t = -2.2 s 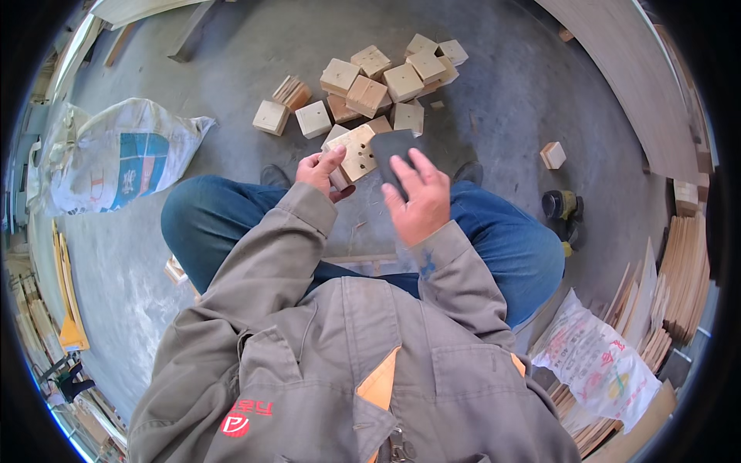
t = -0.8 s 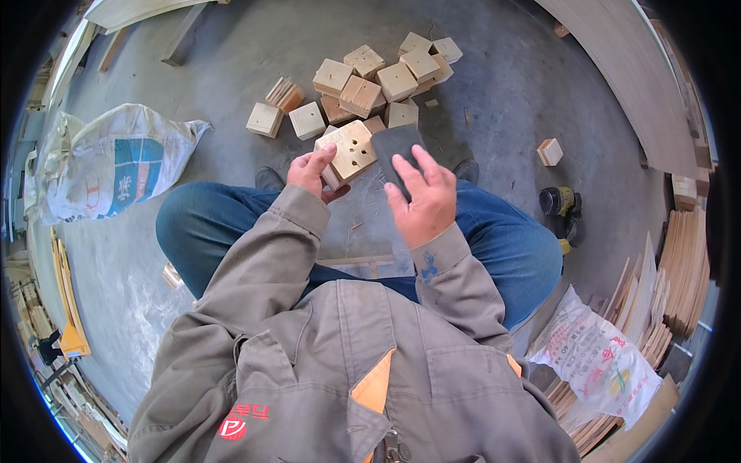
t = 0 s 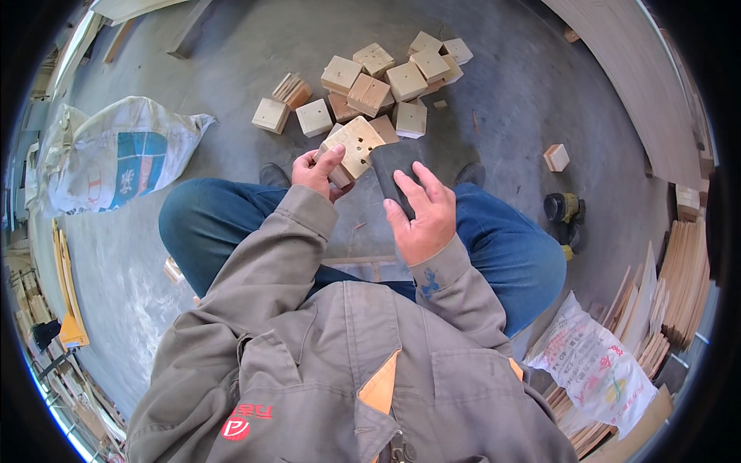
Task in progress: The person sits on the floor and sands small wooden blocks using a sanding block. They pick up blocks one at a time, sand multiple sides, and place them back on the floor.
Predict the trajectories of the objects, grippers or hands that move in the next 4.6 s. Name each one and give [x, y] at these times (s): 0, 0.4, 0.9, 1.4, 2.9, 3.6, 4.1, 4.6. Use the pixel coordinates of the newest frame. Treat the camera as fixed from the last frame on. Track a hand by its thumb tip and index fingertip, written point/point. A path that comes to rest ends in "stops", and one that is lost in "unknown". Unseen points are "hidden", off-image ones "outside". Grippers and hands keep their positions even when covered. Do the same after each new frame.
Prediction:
dark gray sanding block: [399, 175] [395, 177] [407, 162] [397, 163] [387, 164] [411, 154] [421, 150] [416, 153]
left hand: [335, 146]/[329, 150] [331, 145]/[327, 148] [341, 148]/[331, 151] [344, 149]/[339, 153] [337, 147]/[311, 145] [333, 148]/[318, 145] [340, 152]/[330, 144] [332, 155]/[349, 142]
right hand: [393, 207]/[399, 175] [391, 212]/[394, 180] [400, 195]/[406, 165] [397, 202]/[398, 172] [377, 193]/[389, 162] [399, 180]/[411, 153] [408, 177]/[424, 148] [419, 164]/[426, 143]

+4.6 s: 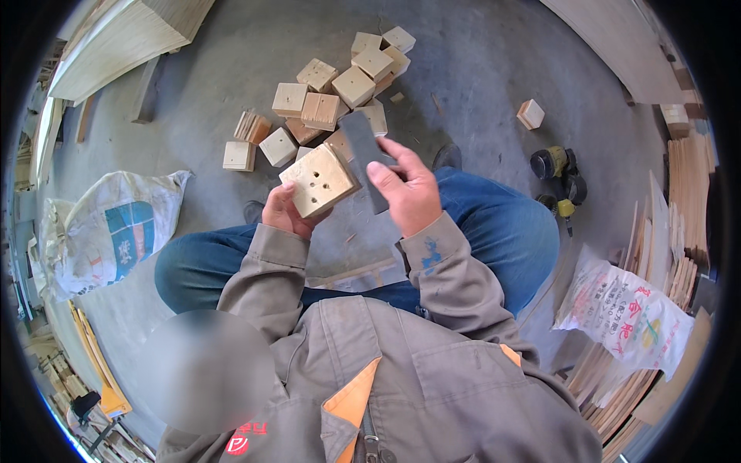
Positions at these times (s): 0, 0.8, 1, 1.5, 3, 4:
dark gray sanding block: [366, 160] [361, 160] [335, 189] [339, 189] [375, 159] [352, 173]
pale plywood block with several holes: [320, 182] [323, 198] [297, 189] [298, 188] [324, 191] [312, 184]
left hand: [290, 185]/[307, 166] [296, 179]/[317, 170] [266, 174]/[290, 166] [268, 175]/[296, 162] [305, 203]/[323, 165] [300, 195]/[317, 167]
right hand: [370, 170]/[374, 146] [360, 175]/[371, 147] [338, 219]/[344, 183] [343, 223]/[347, 185] [382, 160]/[379, 143] [352, 188]/[363, 159]

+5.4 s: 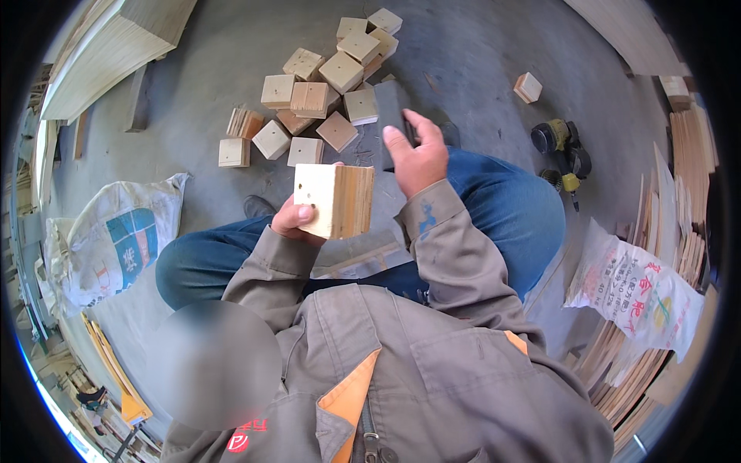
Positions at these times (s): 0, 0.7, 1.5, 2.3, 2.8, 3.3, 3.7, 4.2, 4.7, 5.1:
dark gray sanding block: [391, 123] [352, 148] [379, 140] [370, 155] [371, 147] [392, 131] [415, 122] [419, 129] [422, 133] [416, 134]
pale plywood block with several holes: [332, 200] [307, 174] [316, 192] [316, 184] [332, 197] [299, 169] [136, 209] [165, 285] [205, 320] [224, 320]
left hand: [305, 204]/[336, 169] [276, 183]/[315, 151] [276, 194]/[318, 159] [282, 196]/[312, 154] [311, 209]/[314, 153] [309, 205]/[265, 143] [147, 234]/[105, 217] [154, 305]/[160, 294] [196, 332]/[201, 325] [214, 329]/[219, 322]
right hand: [384, 133]/[400, 115] [357, 158]/[365, 133] [383, 153]/[391, 126] [382, 171]/[383, 141] [377, 158]/[385, 135] [399, 138]/[407, 119] [428, 124]/[429, 113] [432, 124]/[433, 116] [433, 127]/[435, 121] [427, 129]/[431, 123]

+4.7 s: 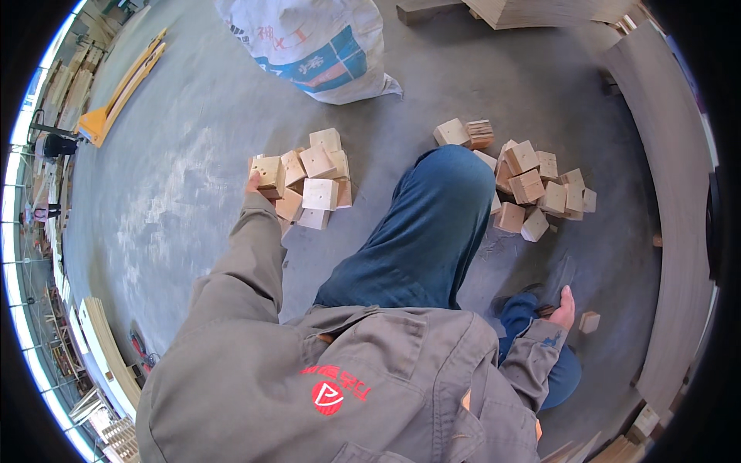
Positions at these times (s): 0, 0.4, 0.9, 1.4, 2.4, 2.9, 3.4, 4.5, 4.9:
dark gray sanding block: [558, 281] [554, 278] [550, 275] [561, 278] [573, 286] [579, 294] [577, 294] [543, 278] [542, 274]
pale plywood block with several holes: [269, 176] [275, 191] [275, 194] [289, 194] stops
plywood block with orange-tan face: [527, 186] [527, 186] [527, 186] [527, 186] [527, 186] [520, 183] [518, 205] [529, 237] [530, 246]
left hand: [254, 172]/[259, 173] [265, 190]/[270, 190] [263, 185]/[269, 186] [240, 171]/[243, 176] [519, 197]/[520, 153] [514, 195]/[521, 158] [513, 199]/[509, 172] [511, 232]/[519, 220] [514, 248]/[524, 214]
right hand: [569, 287]/[566, 284] [565, 284]/[563, 282] [561, 282]/[559, 279] [569, 283]/[568, 279] [577, 296]/[575, 287] [581, 306]/[580, 294] [580, 306]/[579, 294] [552, 288]/[552, 274] [546, 283]/[551, 269]

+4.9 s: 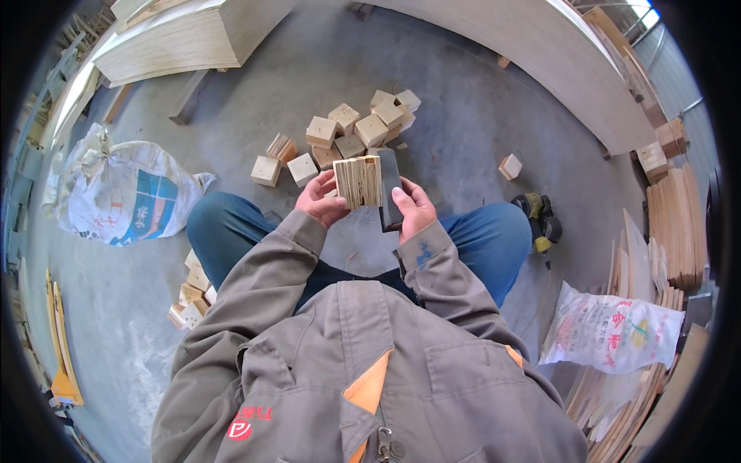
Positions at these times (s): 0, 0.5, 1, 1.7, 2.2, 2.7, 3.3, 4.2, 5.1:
dark gray sanding block: [389, 188] [381, 193] [379, 190] [375, 180] [370, 168] [367, 185] [370, 163] [353, 173] [349, 170]
plywood block with orange-tan face: [358, 182] [350, 185] [345, 176] [336, 175] [343, 180] [339, 178] [339, 177] [324, 170] [322, 166]
left hand: [341, 198]/[335, 168] [331, 185]/[331, 177] [324, 173]/[340, 168] [328, 173]/[324, 169] [342, 185]/[333, 174] [336, 182]/[319, 167] [329, 180]/[328, 167] [301, 173]/[321, 167] [300, 164]/[329, 157]
right hand: [397, 190]/[394, 177] [394, 186]/[386, 180] [387, 185]/[382, 177] [373, 195]/[386, 166] [370, 177]/[379, 155] [365, 194]/[377, 169] [368, 175]/[379, 153] [353, 197]/[359, 167] [349, 199]/[354, 163]

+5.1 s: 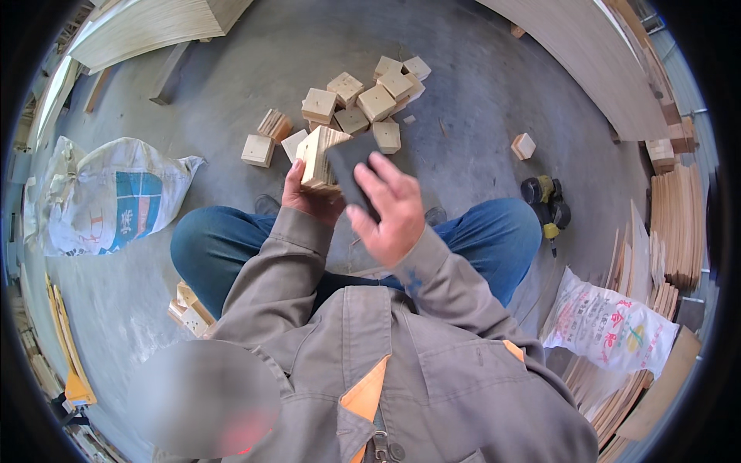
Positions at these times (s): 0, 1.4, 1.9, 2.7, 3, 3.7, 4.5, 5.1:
dark gray sanding block: [358, 174] [379, 147] [381, 149] [369, 150] [364, 176] [364, 158] [372, 170] [358, 185]
plywood block with orange-tan face: [323, 160] [338, 173] [343, 174] [342, 178] [335, 172] [337, 178] [338, 169] [332, 167]
left hand: [296, 160]/[330, 146] [309, 165]/[336, 154] [319, 167]/[343, 159] [320, 169]/[345, 163] [318, 168]/[343, 162] [316, 168]/[343, 163] [316, 165]/[344, 160] [311, 162]/[341, 157]
right hand: [358, 207]/[365, 166] [374, 178]/[381, 144] [376, 176]/[384, 144] [368, 179]/[374, 145] [367, 208]/[372, 171] [363, 189]/[370, 153] [371, 203]/[378, 167] [360, 217]/[365, 179]

